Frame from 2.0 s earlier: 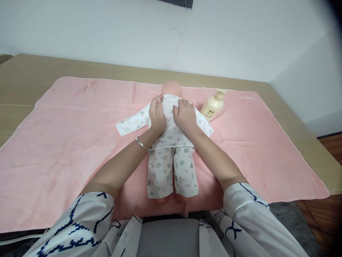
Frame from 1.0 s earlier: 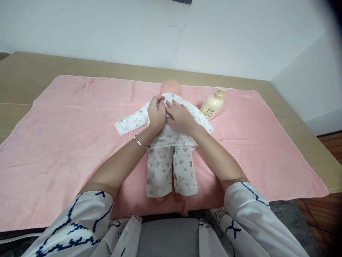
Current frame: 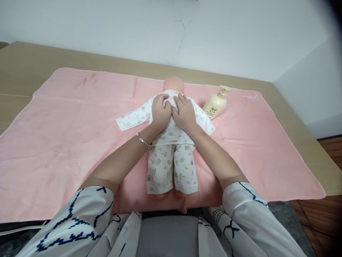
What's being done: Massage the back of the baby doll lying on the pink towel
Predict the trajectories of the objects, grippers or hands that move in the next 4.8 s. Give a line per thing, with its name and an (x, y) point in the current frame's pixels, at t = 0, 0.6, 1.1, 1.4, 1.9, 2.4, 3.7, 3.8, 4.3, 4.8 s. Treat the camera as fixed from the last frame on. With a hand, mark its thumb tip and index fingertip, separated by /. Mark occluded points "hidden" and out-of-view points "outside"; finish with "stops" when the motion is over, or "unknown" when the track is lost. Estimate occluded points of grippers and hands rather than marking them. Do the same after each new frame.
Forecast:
left hand: (166, 104)/(170, 99) (166, 106)/(169, 99) (166, 106)/(170, 100) (166, 106)/(170, 100) (167, 106)/(170, 100) (167, 104)/(170, 97) (173, 105)/(169, 97) (173, 107)/(170, 101) (172, 107)/(168, 98) (172, 104)/(168, 95)

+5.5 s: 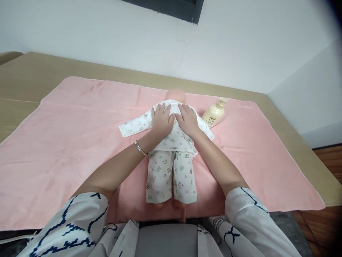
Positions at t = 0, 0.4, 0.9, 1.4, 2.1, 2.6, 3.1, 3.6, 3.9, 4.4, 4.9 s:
left hand: (172, 115)/(170, 106) (170, 116)/(170, 109) (171, 117)/(171, 111) (172, 118)/(172, 114) (170, 120)/(174, 116) (172, 118)/(172, 110) (172, 120)/(174, 115) (171, 119)/(174, 116) (169, 117)/(171, 114) (169, 117)/(170, 112) (171, 118)/(173, 116)
right hand: (177, 114)/(178, 105) (176, 119)/(176, 110) (177, 116)/(177, 109) (176, 119)/(177, 110) (176, 121)/(178, 112) (175, 117)/(179, 107) (176, 120)/(177, 110) (177, 119)/(180, 110) (177, 115)/(179, 108) (177, 116)/(178, 110) (175, 121)/(174, 114)

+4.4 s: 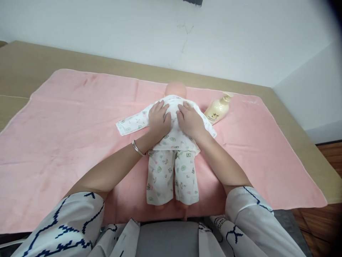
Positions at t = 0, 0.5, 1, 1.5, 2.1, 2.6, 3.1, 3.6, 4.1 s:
left hand: (169, 113)/(171, 107) (172, 115)/(174, 112) (174, 113)/(170, 101) (172, 112)/(170, 101) (173, 113)/(170, 102) (195, 109)/(194, 88) (205, 73)/(216, 80) (198, 81)/(209, 87) (175, 94)/(191, 97)
right hand: (179, 112)/(179, 106) (176, 117)/(175, 110) (179, 110)/(184, 97) (176, 112)/(175, 101) (176, 111)/(175, 100) (196, 110)/(187, 98) (235, 100)/(230, 91) (224, 97)/(219, 94) (213, 101)/(221, 91)

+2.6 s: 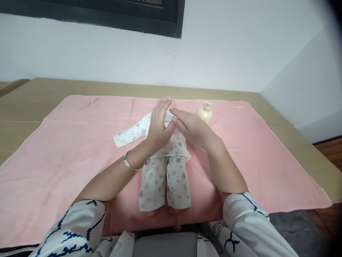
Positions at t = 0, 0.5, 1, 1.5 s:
left hand: (175, 119)/(173, 102) (184, 89)/(197, 93) (179, 96)/(192, 99) (158, 108)/(175, 109)
right hand: (175, 120)/(169, 111) (209, 108)/(207, 101) (203, 106)/(201, 104) (196, 111)/(202, 101)

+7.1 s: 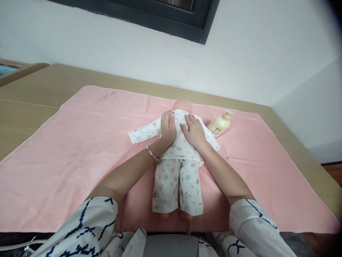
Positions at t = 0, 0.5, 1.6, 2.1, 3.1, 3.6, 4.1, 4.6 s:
left hand: (171, 115)/(175, 114) (174, 119)/(176, 116) (176, 123)/(179, 118) (182, 127)/(179, 117) (180, 127)/(176, 117) (180, 127)/(178, 120) (180, 127)/(178, 118) (180, 128)/(181, 126)

